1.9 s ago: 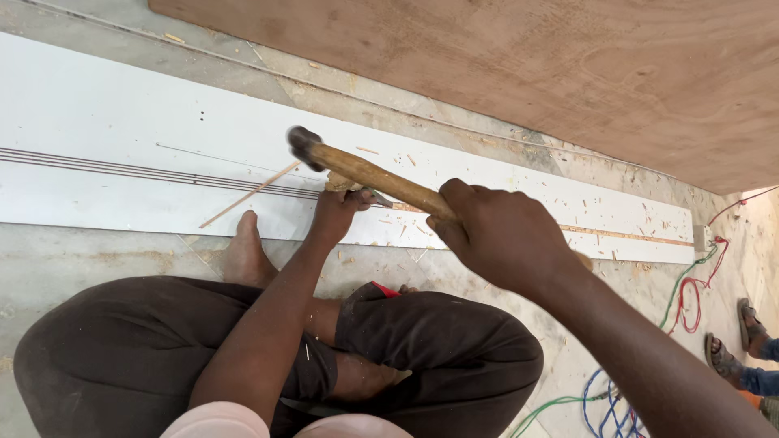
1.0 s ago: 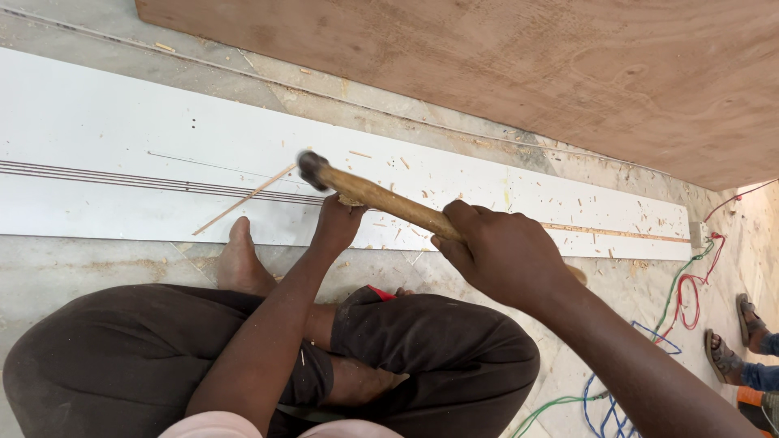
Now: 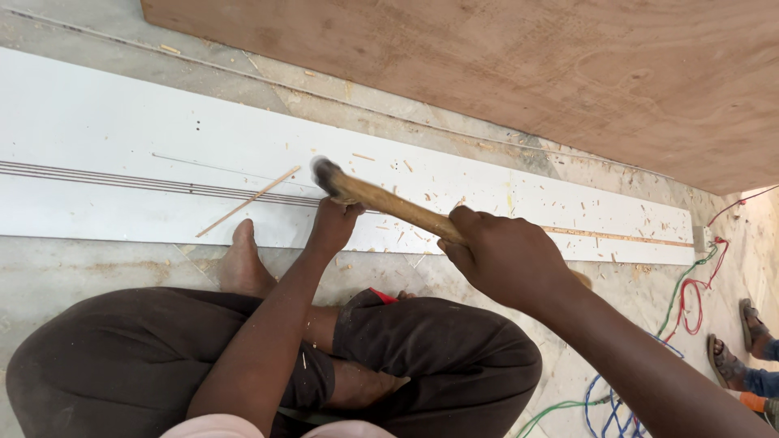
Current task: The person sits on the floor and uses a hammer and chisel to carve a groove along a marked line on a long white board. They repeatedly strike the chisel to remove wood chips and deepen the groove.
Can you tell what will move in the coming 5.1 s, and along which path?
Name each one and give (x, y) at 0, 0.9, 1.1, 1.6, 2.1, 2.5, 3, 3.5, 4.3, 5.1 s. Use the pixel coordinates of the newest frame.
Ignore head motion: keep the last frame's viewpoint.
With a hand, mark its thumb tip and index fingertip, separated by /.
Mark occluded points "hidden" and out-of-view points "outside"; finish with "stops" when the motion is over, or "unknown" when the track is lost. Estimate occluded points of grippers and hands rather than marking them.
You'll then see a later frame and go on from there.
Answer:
ball-peen hammer with wooden handle: (408, 212) (412, 202) (417, 185) (391, 197) (407, 211) (463, 200) (432, 220) (428, 226) (424, 229) (423, 237)
chisel with worn wooden handle: (349, 202) (364, 210) (353, 191) (347, 198) (342, 207) (329, 180) (307, 198) (318, 190) (315, 188) (326, 186)
left hand: (363, 205)/(362, 203) (363, 215)/(371, 205) (356, 195)/(360, 192) (364, 199)/(357, 203) (364, 206)/(354, 203) (347, 183)/(341, 178) (326, 201)/(317, 196) (330, 199)/(327, 191) (326, 197)/(316, 195) (332, 198)/(318, 197)
right hand: (439, 246)/(456, 230) (436, 230)/(460, 217) (450, 223)/(474, 221) (425, 234)/(449, 224) (432, 238)/(453, 226) (462, 233)/(456, 248) (424, 232)/(412, 244) (418, 236)/(410, 248) (415, 238)/(409, 253) (439, 275)/(447, 271)

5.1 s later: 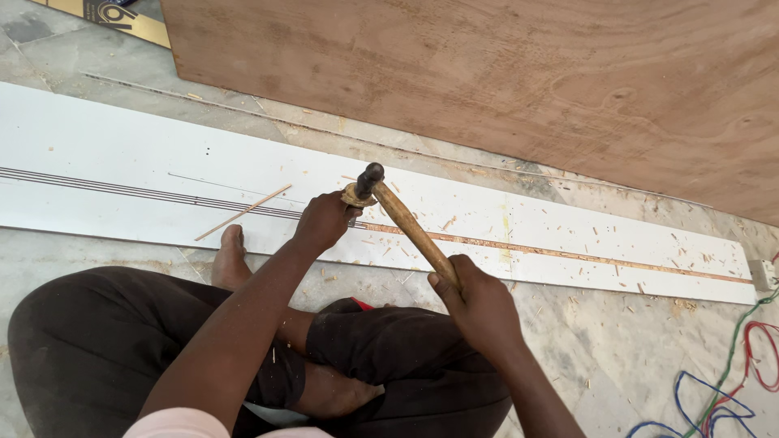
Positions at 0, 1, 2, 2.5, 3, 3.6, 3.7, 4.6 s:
ball-peen hammer with wooden handle: (420, 240) (459, 208) (444, 207) (478, 222) (490, 228) (510, 283) (479, 289) (473, 288)
chisel with worn wooden handle: (355, 201) (354, 195) (321, 219) (371, 193) (432, 218) (438, 219) (439, 220) (413, 224)
left hand: (360, 211)/(348, 210) (357, 202)/(346, 203) (330, 216)/(330, 213) (383, 206)/(380, 200) (425, 229)/(428, 222) (427, 226)/(434, 221) (426, 226)/(436, 221) (401, 229)/(408, 226)
right hand: (431, 276)/(445, 277) (455, 258)/(473, 244) (444, 242)/(449, 255) (468, 238)/(461, 257) (483, 238)/(465, 249) (486, 296)/(481, 290) (466, 299)/(462, 293) (459, 300)/(451, 297)

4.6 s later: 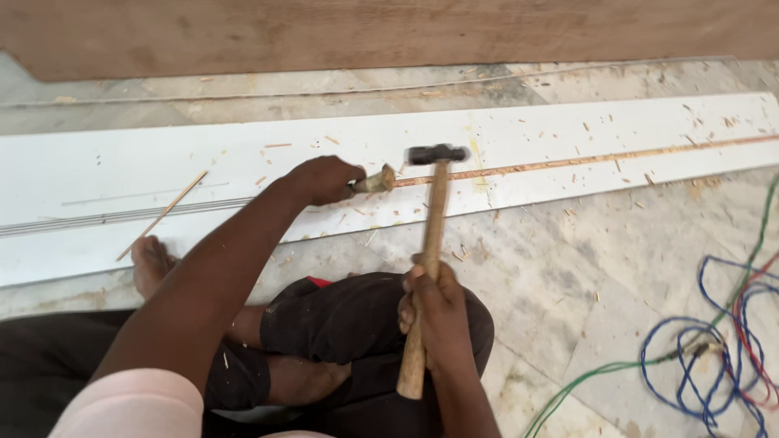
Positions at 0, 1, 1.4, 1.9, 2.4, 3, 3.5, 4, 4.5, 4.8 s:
ball-peen hammer with wooden handle: (431, 249) (446, 248) (448, 245) (489, 228) (422, 248) (423, 250) (435, 251) (414, 237) (407, 236) (406, 234)
chisel with worn wooden handle: (363, 185) (371, 166) (369, 166) (375, 172) (371, 178) (355, 177) (327, 154) (288, 167) (266, 143) (127, 86)
left hand: (351, 195)/(358, 188) (365, 179)/(371, 163) (364, 180)/(370, 163) (363, 187)/(372, 168) (357, 188)/(366, 176) (331, 182)/(335, 177) (312, 178)/(315, 155) (284, 177)/(278, 164) (259, 143)/(258, 132) (149, 100)/(117, 88)
right hand: (417, 268)/(411, 263) (433, 260)/(425, 256) (431, 259)/(424, 256) (461, 258)/(461, 249) (405, 267)/(400, 263) (414, 260)/(405, 260) (427, 258)/(417, 259) (405, 236)/(399, 242) (402, 233)/(392, 238) (401, 233)/(391, 236)

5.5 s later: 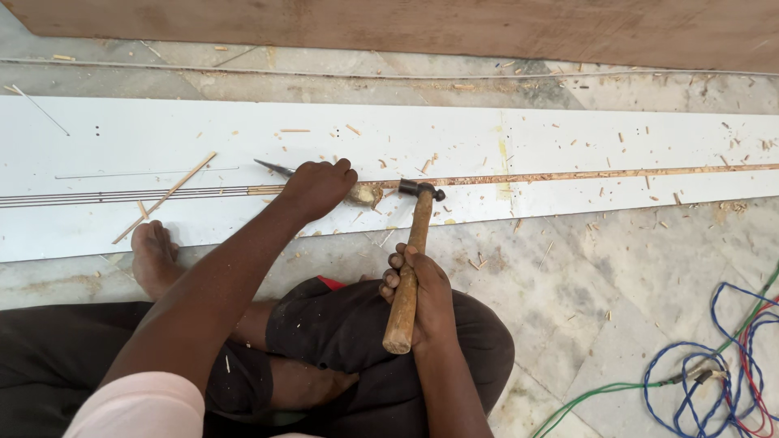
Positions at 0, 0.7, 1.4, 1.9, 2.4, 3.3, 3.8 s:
ball-peen hammer with wooden handle: (413, 253) (417, 253) (417, 253) (427, 252) (450, 238) (457, 236) (426, 242)
chisel with worn wooden handle: (326, 185) (394, 131) (431, 158) (422, 159) (415, 163) (383, 156) (384, 166)
left hand: (335, 189)/(340, 181) (398, 148)/(391, 131) (429, 179)/(434, 145) (410, 174)/(420, 147) (404, 178)/(420, 150) (374, 174)/(382, 147) (376, 180)/(385, 162)
right hand: (412, 249)/(399, 250) (414, 250)/(401, 249) (416, 248)/(402, 245) (423, 249)/(411, 244) (427, 253)/(429, 238) (432, 256)/(437, 240) (406, 265)/(408, 247)

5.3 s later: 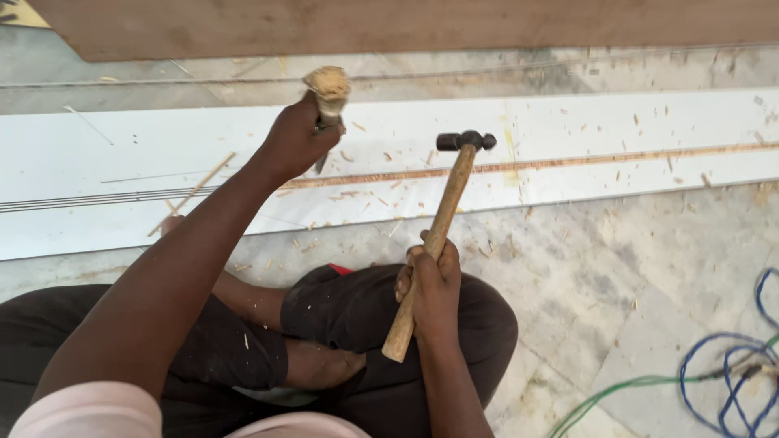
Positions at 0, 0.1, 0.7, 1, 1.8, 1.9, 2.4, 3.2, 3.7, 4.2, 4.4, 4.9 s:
ball-peen hammer with wooden handle: (437, 231) (438, 232) (427, 223) (428, 219) (421, 213) (421, 211) (370, 205) (363, 192) (344, 185) (348, 203) (401, 195) (398, 209)
chisel with worn wooden handle: (326, 117) (305, 114) (263, 154) (264, 157) (278, 163) (279, 163) (294, 160) (297, 161) (287, 162) (283, 162) (272, 170) (291, 155)
left hand: (340, 132)/(332, 119) (320, 127)/(314, 113) (286, 163)/(268, 147) (288, 163)/(273, 156) (293, 169)/(282, 153) (293, 168)/(282, 153) (299, 168)/(287, 160) (302, 165)/(291, 165) (296, 167)/(282, 165) (293, 167)/(288, 165) (279, 167)/(277, 163) (304, 155)/(301, 155)
right hand: (417, 253)/(421, 234) (416, 253)/(421, 234) (409, 251)/(415, 232) (410, 244)/(416, 226) (405, 238)/(411, 222) (406, 239)/(410, 223) (370, 266)/(379, 237) (380, 257)/(387, 244) (353, 246)/(367, 224) (357, 236)/(371, 241) (395, 224)/(405, 237) (395, 232)/(403, 247)

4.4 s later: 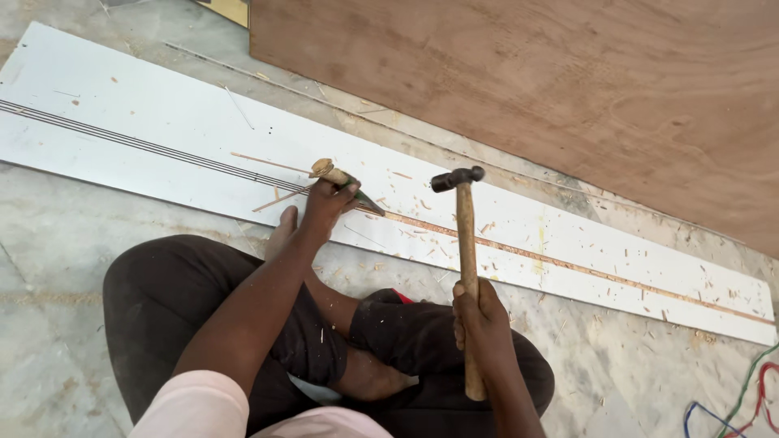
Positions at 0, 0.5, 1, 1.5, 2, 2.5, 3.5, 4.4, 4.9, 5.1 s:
ball-peen hammer with wooden handle: (469, 265) (454, 274) (448, 220) (402, 201) (412, 219) (412, 195) (406, 207) (396, 194) (399, 192) (401, 198)
chisel with worn wooden handle: (346, 185) (376, 184) (375, 191) (375, 192) (378, 210) (377, 199) (379, 203) stops
left hand: (354, 186)/(352, 182) (388, 190)/(381, 188) (387, 201)/(381, 196) (386, 201)/(381, 195) (388, 218)/(384, 210) (387, 203)/(384, 197) (390, 201)/(386, 195) (391, 202)/(388, 199) stops
right hand: (455, 286)/(453, 299) (444, 292)/(441, 306) (449, 265)/(459, 266) (428, 254)/(451, 243) (429, 252)/(452, 246) (427, 236)/(452, 235) (421, 240)/(445, 229) (421, 233)/(443, 222) (422, 233)/(445, 225) (419, 236)/(444, 228)

